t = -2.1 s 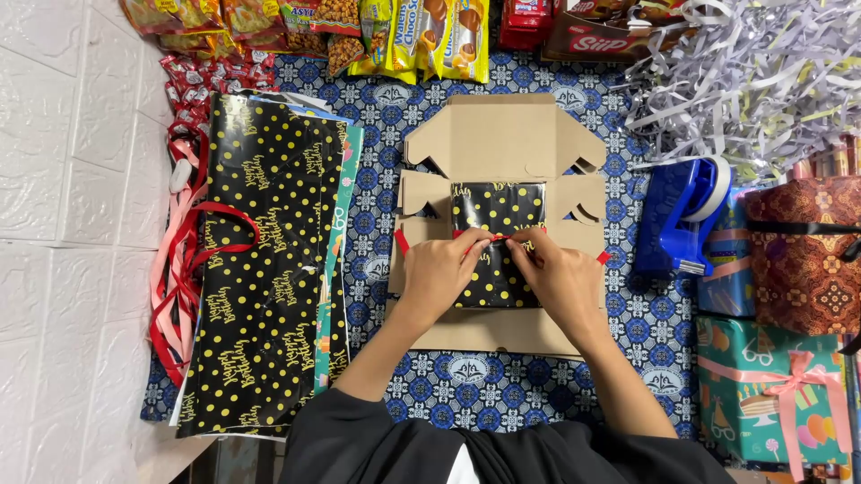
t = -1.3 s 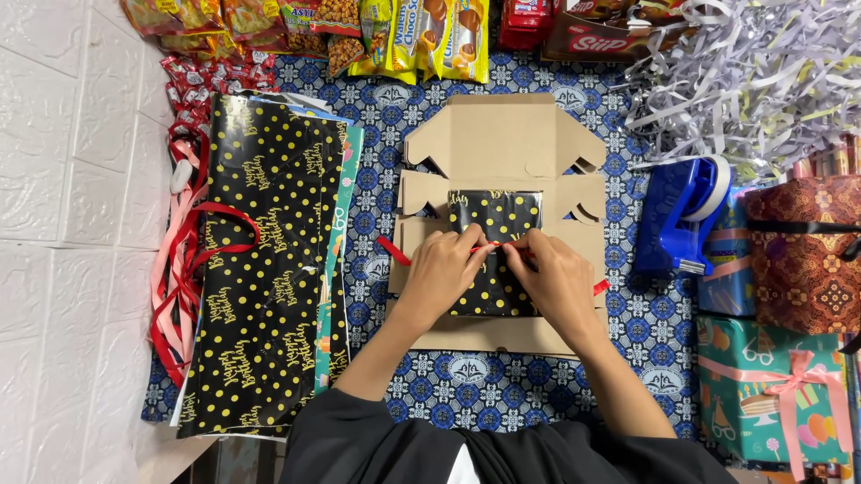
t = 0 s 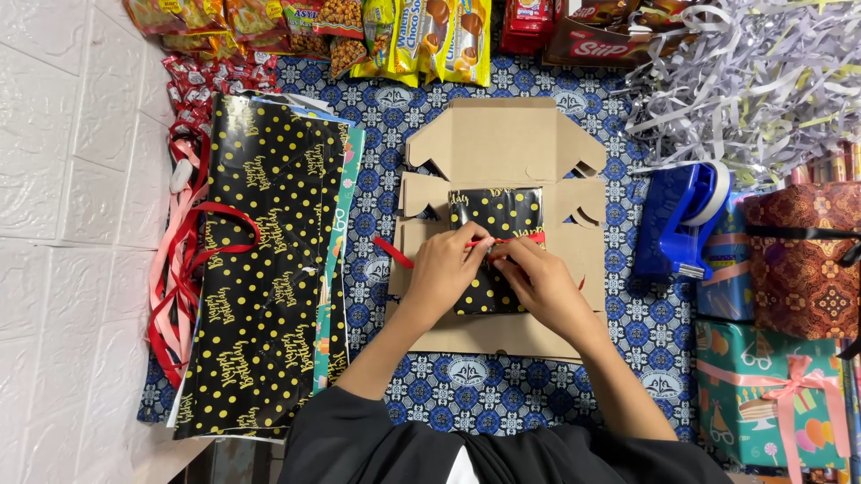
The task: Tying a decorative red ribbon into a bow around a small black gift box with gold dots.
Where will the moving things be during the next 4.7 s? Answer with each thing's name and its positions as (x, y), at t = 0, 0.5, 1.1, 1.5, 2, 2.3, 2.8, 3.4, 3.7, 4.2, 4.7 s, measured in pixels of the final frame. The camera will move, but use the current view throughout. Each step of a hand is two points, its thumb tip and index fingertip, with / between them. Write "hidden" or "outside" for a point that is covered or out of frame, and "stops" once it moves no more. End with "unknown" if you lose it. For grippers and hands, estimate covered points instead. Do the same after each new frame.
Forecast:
left hand: (488, 240)/(487, 244) (485, 228)/(477, 250) (480, 238)/(493, 234) (491, 242)/(505, 235) (488, 244)/(514, 233) (486, 247)/(507, 219) (490, 245)/(499, 240) (492, 234)/(488, 238) (495, 234)/(490, 237) (493, 234)/(491, 237) (499, 241)/(495, 243)
right hand: (498, 265)/(490, 256) (507, 252)/(497, 250) (513, 252)/(495, 238) (501, 253)/(510, 244) (502, 255)/(511, 235) (499, 257)/(499, 235) (500, 252)/(499, 246) (502, 248)/(505, 243) (497, 258)/(498, 256) (498, 252)/(501, 232) (508, 245)/(506, 238)

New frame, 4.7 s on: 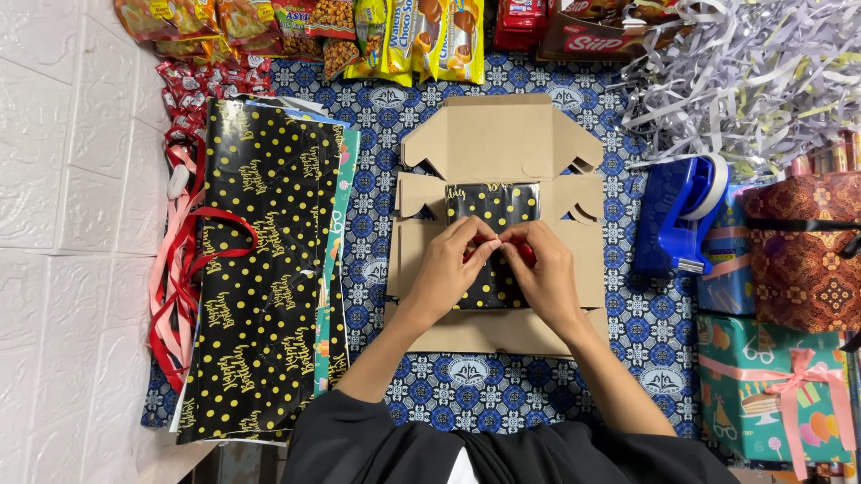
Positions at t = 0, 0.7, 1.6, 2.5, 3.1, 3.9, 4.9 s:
left hand: (496, 240)/(492, 243) (493, 241)/(493, 237) (467, 229)/(466, 232) (476, 272)/(473, 264) (460, 252)/(455, 232) (454, 217)/(441, 209) (444, 226)/(429, 179)
right hand: (505, 244)/(503, 237) (509, 236)/(503, 235) (537, 226)/(533, 234) (503, 280)/(498, 239) (487, 277)/(501, 254) (525, 222)/(538, 215) (544, 217)/(536, 179)

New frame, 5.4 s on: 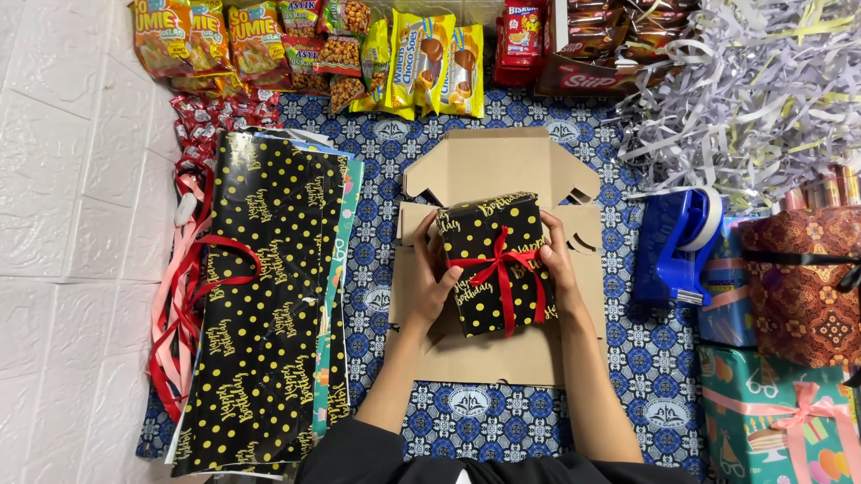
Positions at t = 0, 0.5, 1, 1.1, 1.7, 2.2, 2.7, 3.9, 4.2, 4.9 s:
small black gift box with gold dots: (498, 263) (498, 267) (496, 268) (497, 268) (497, 264) (497, 259) (497, 260) (496, 261) (494, 261) (474, 266)
red satin ribbon: (499, 259) (501, 261) (497, 264) (497, 265) (504, 257) (505, 252) (496, 256) (496, 253) (497, 252) (457, 252)
left hand: (460, 267)/(435, 210) (458, 269)/(435, 211) (458, 270)/(434, 213) (458, 271)/(434, 215) (459, 265)/(435, 211) (454, 260)/(437, 208) (445, 255)/(435, 207) (457, 259)/(437, 209) (452, 256)/(434, 207) (418, 259)/(434, 238)
right hand: (550, 246)/(537, 212) (558, 244)/(541, 215) (554, 241)/(541, 214) (554, 241)/(540, 214) (549, 241)/(538, 211) (553, 239)/(540, 209) (546, 244)/(539, 209) (557, 235)/(543, 210) (546, 235)/(538, 211) (511, 272)/(502, 242)

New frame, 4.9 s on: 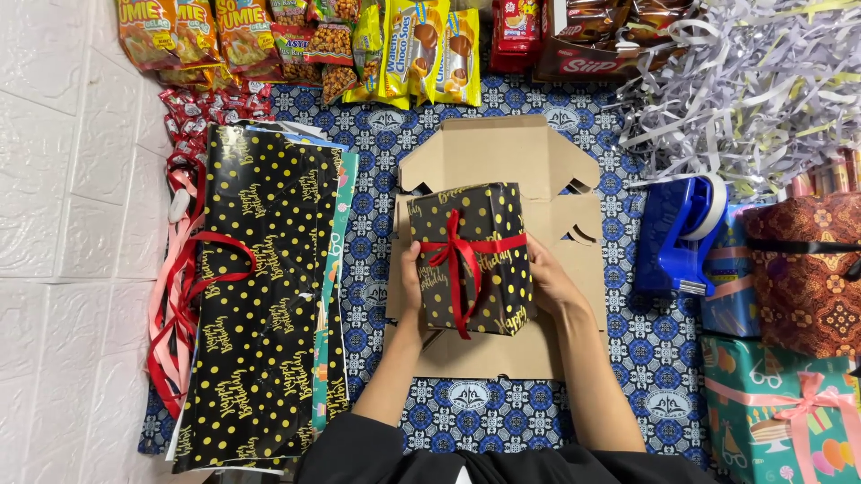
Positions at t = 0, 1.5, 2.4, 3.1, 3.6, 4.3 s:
small black gift box with gold dots: (471, 258) (472, 270) (456, 255) (419, 235) (411, 243) (429, 245)
red satin ribbon: (453, 245) (443, 253) (430, 231) (414, 202) (412, 221) (420, 219)
left hand: (415, 252)/(430, 231) (442, 260)/(433, 229) (445, 275)/(422, 233) (395, 305)/(380, 265) (378, 308)/(366, 269) (425, 255)/(414, 223)
right hand: (509, 264)/(499, 233) (524, 258)/(494, 241) (497, 253)/(492, 251) (512, 250)/(492, 250) (517, 246)/(498, 236) (505, 249)/(484, 242)

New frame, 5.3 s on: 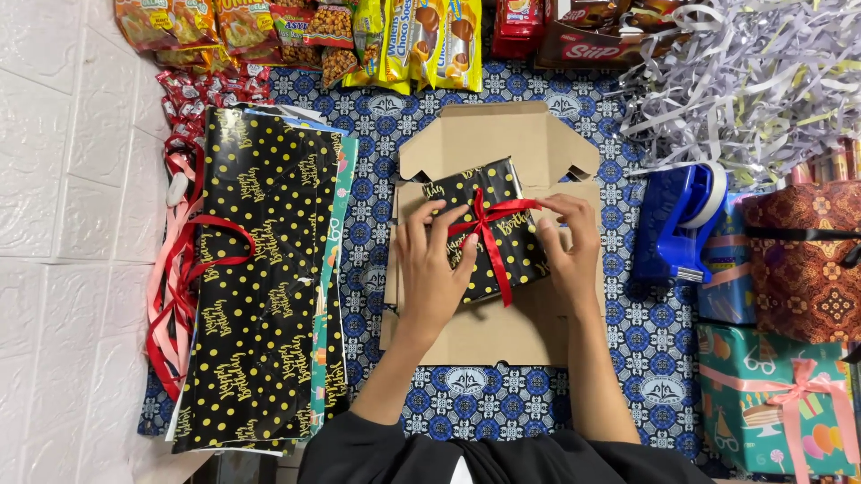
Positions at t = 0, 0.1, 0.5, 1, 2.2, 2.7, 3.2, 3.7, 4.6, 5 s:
red satin ribbon: (482, 219) (481, 219) (480, 221) (482, 226) (494, 229) (497, 221) (544, 217) (541, 219) (543, 226) (544, 231)
left hand: (476, 237)/(465, 208) (475, 235)/(474, 217) (471, 231)/(470, 222) (472, 228)/(470, 229) (480, 239)/(471, 236) (464, 215)/(446, 241) (356, 202)/(379, 219) (285, 207)/(313, 211) (273, 224)/(274, 195) (271, 220)/(277, 196)
right hand: (543, 219)/(540, 201) (512, 233)/(521, 194) (490, 252)/(497, 224) (504, 245)/(497, 235) (517, 232)/(510, 217) (565, 215)/(557, 212) (639, 188)/(615, 188) (696, 190)/(690, 188) (785, 220)/(754, 187) (780, 241)/(765, 219)

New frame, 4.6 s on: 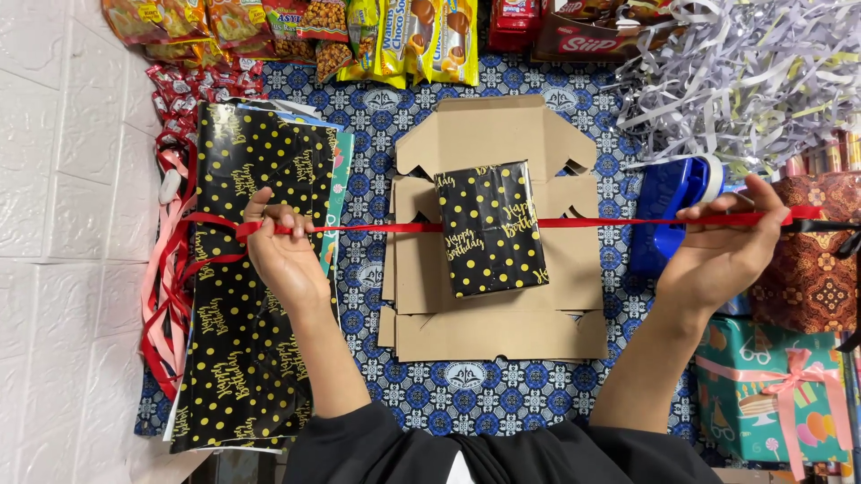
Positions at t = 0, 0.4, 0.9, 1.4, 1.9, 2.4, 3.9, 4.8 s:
small black gift box with gold dots: (490, 229) (490, 229) (490, 229) (490, 229) (493, 250) (497, 246) (490, 220) (500, 220)
red satin ribbon: (543, 223) (544, 228) (544, 231) (541, 243) (546, 260) (556, 248) (546, 210) (555, 213)
left hand: (270, 223)/(270, 194) (268, 220)/(274, 195) (273, 218)/(291, 198) (268, 222)/(288, 188) (324, 198)/(359, 173) (422, 187)/(458, 162) (456, 148)/(492, 117) (503, 196)/(550, 166)
right hand: (783, 215)/(752, 182) (779, 236)/(764, 215) (796, 253)/(771, 255) (815, 271)/(787, 282) (824, 234)/(775, 248) (701, 176)/(636, 159) (660, 139)/(604, 150) (656, 154)/(604, 155)

